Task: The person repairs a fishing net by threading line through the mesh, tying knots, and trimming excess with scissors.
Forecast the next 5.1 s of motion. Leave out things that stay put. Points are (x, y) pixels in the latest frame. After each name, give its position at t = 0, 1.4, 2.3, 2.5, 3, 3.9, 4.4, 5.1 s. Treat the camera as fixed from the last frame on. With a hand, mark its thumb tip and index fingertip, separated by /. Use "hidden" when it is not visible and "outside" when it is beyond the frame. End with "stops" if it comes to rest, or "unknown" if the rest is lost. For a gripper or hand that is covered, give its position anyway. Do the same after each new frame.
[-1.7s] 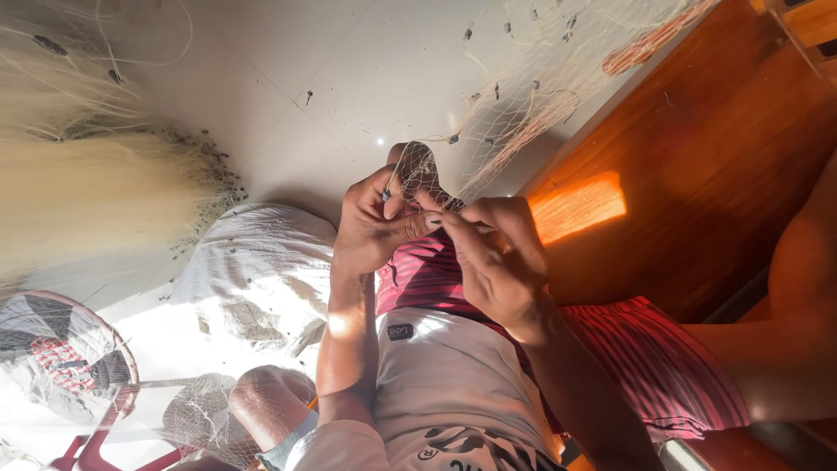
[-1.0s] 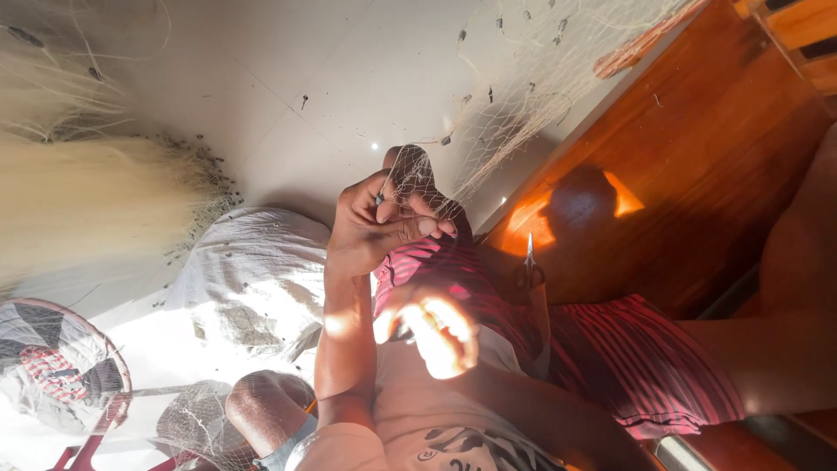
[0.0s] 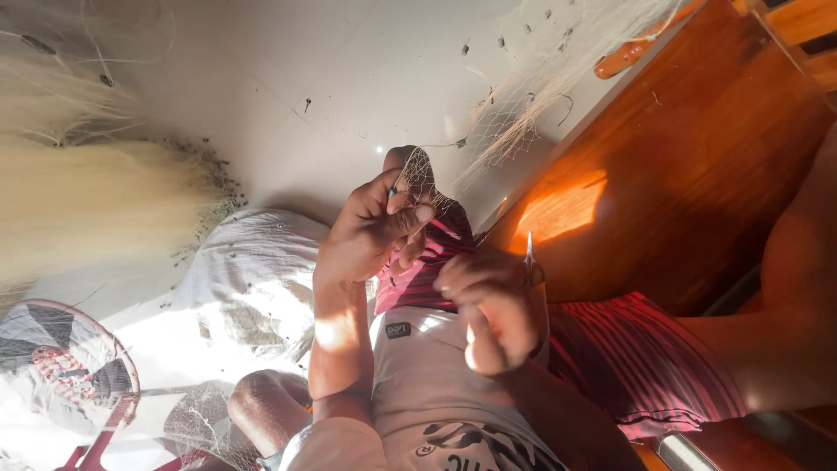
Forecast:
white mesh fishing net with small weights: (513, 115) (539, 123) (544, 123) (543, 124) (544, 124) (539, 124) (538, 120) (560, 127)
thin gray netting needle: hidden hidden (432, 297) (438, 305) (458, 289) (500, 251) (484, 268) (493, 257)
left hand: (427, 211)/(406, 212) (443, 246)/(425, 233) (442, 264)/(388, 239) (449, 262)/(405, 247) (452, 266)/(409, 250) (452, 251)/(397, 230) (445, 252)/(396, 231) (461, 258)/(424, 241)
right hand: (459, 304)/(450, 290) (432, 277)/(429, 268) (407, 295)/(403, 288) (414, 292)/(414, 286) (480, 238)/(465, 233) (475, 235)/(463, 236) (449, 254)/(445, 244) (473, 239)/(466, 239)

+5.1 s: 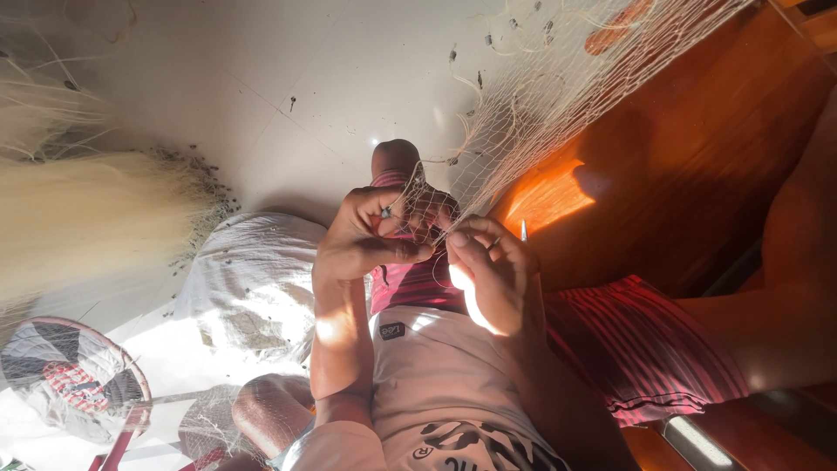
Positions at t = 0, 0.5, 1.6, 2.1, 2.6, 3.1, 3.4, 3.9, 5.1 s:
white mesh fishing net with small weights: (536, 115) (528, 114) (504, 103) (502, 103) (508, 111) (514, 116) (534, 122) (539, 130) (478, 99)
left hand: (443, 258)/(403, 242) (441, 253)/(395, 239) (439, 227)/(383, 230) (435, 225)/(381, 223) (429, 242)/(387, 237) (424, 253)/(374, 245) (441, 247)/(401, 260) (447, 246)/(409, 256) (413, 219)/(358, 203)
right hand: (456, 236)/(449, 236) (459, 234)/(446, 238) (428, 248)/(418, 234) (429, 267)/(414, 254) (414, 273)/(400, 264) (415, 275)/(404, 267) (413, 284)/(406, 269) (442, 313)/(431, 294) (400, 299)/(384, 292)

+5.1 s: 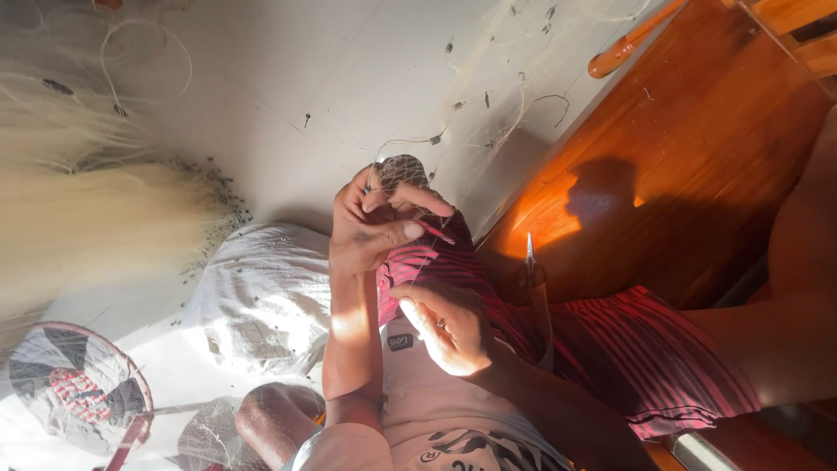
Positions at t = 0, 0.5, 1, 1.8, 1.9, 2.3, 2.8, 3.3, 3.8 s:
white mesh fishing net with small weights: (487, 115) (469, 101) (476, 94) (446, 94) (451, 97) (491, 116) (494, 125) (522, 132) (507, 117)
left hand: (423, 228)/(370, 212) (390, 177)/(394, 154) (379, 175)/(389, 168) (407, 183)/(363, 184) (415, 193)/(373, 188) (418, 227)/(375, 211) (417, 231)/(373, 215) (435, 247)/(391, 220) (456, 243)/(384, 226)
right hand: (409, 306)/(393, 299) (427, 291)/(415, 284) (435, 286)/(422, 278) (430, 288)/(416, 281) (432, 291)/(418, 282) (419, 299)/(403, 292) (418, 311)/(406, 302) (408, 306)/(392, 298) (375, 311)/(367, 303)

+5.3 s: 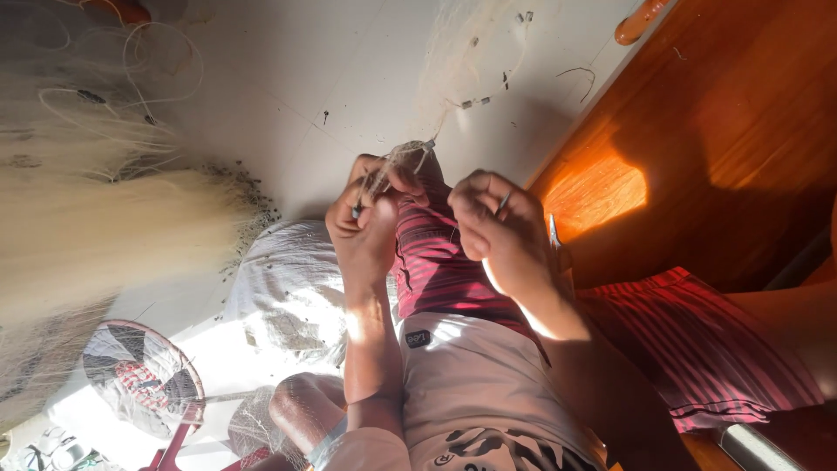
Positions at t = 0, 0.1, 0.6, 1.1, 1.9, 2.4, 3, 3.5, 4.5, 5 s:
white mesh fishing net with small weights: (451, 85) (430, 86) (426, 84) (476, 77) (504, 124) (491, 124) (481, 121) (463, 110) (482, 127) (470, 125)
thin gray netting needle: (504, 203) (501, 178) hidden hidden (521, 223) (517, 228) (515, 228) (512, 209) (502, 224) (498, 247)
left hand: (387, 194)/(386, 218) (370, 190)/(382, 207) (340, 162)/(371, 159) (410, 170)/(404, 166) (420, 200)/(408, 200) (446, 213)/(401, 204) (435, 224)/(384, 217) (426, 224)/(378, 220) (432, 238)/(377, 218) (416, 231)/(371, 227)
right hand: (458, 195)/(449, 197) (456, 173)/(447, 173) (445, 133)/(449, 138) (483, 117)/(480, 120) (480, 212)/(475, 219) (472, 220)/(469, 222) (466, 220)/(461, 219) (474, 196)/(461, 194) (463, 222)/(457, 220) (460, 234)/(457, 227)

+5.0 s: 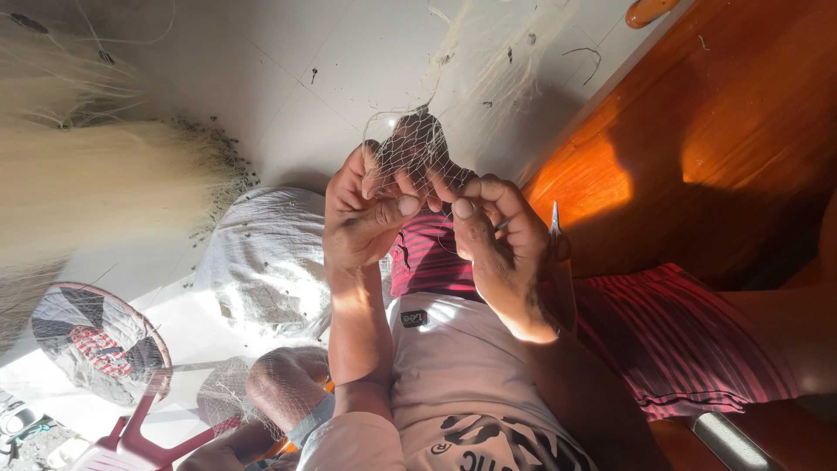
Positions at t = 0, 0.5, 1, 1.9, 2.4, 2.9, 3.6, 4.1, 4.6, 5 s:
white mesh fishing net with small weights: (481, 89) (496, 95) (561, 109) (477, 89) (510, 95) (508, 99) (484, 99) (472, 98) (475, 101) (467, 98)
thin gray netting needle: (502, 225) (525, 284) (554, 362) hidden hidden (505, 228) (505, 230) (488, 271) (518, 301) hidden
left hand: (416, 205)/(367, 198) (427, 220)/(383, 219) (448, 244)/(415, 246) (411, 229)/(371, 221) (435, 234)/(388, 229) (418, 239)/(371, 228) (417, 230)/(369, 216) (420, 217)/(372, 213) (415, 221)/(365, 214) (414, 220)/(363, 213)
right hand: (463, 209)/(459, 202) (450, 309)/(442, 299) (525, 386)/(518, 391) (481, 315)/(474, 311) (498, 200)/(476, 204) (463, 212)/(453, 228) (461, 211)/(448, 224) (454, 259)/(443, 247) (480, 286)/(474, 277) (494, 281)/(493, 272)

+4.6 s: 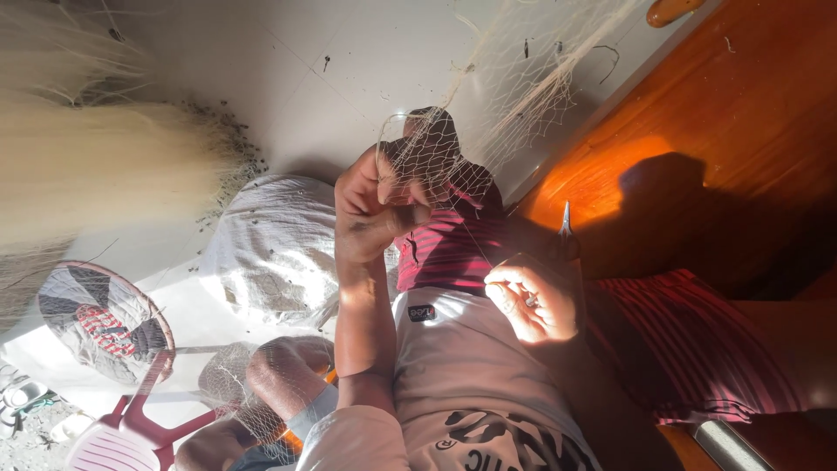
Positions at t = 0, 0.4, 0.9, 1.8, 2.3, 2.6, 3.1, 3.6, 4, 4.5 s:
white mesh fishing net with small weights: (504, 94) (497, 91) (502, 84) (497, 84) (496, 86) (490, 82) (494, 86) (491, 85) (492, 81) (499, 81)
thin gray netting needle: (531, 300) hidden hidden (496, 209) (455, 200) (450, 203) (440, 209) (637, 361) (647, 326) (515, 166)
left hand: (434, 214)/(384, 205) (435, 213)/(383, 203) (432, 214)/(389, 206) (440, 222)/(389, 204) (438, 222)/(387, 209) (434, 223)/(381, 206) (441, 219)/(389, 204) (427, 213)/(386, 196) (416, 212)/(378, 196) (429, 214)/(379, 203)
right hand: (493, 283)/(487, 274) (507, 278)/(505, 270) (505, 235)/(496, 222) (464, 219)/(457, 192) (458, 208)/(445, 178) (454, 203)/(441, 176) (440, 216)/(443, 192) (634, 381)/(656, 360) (653, 339)/(653, 311) (486, 171)/(477, 175)

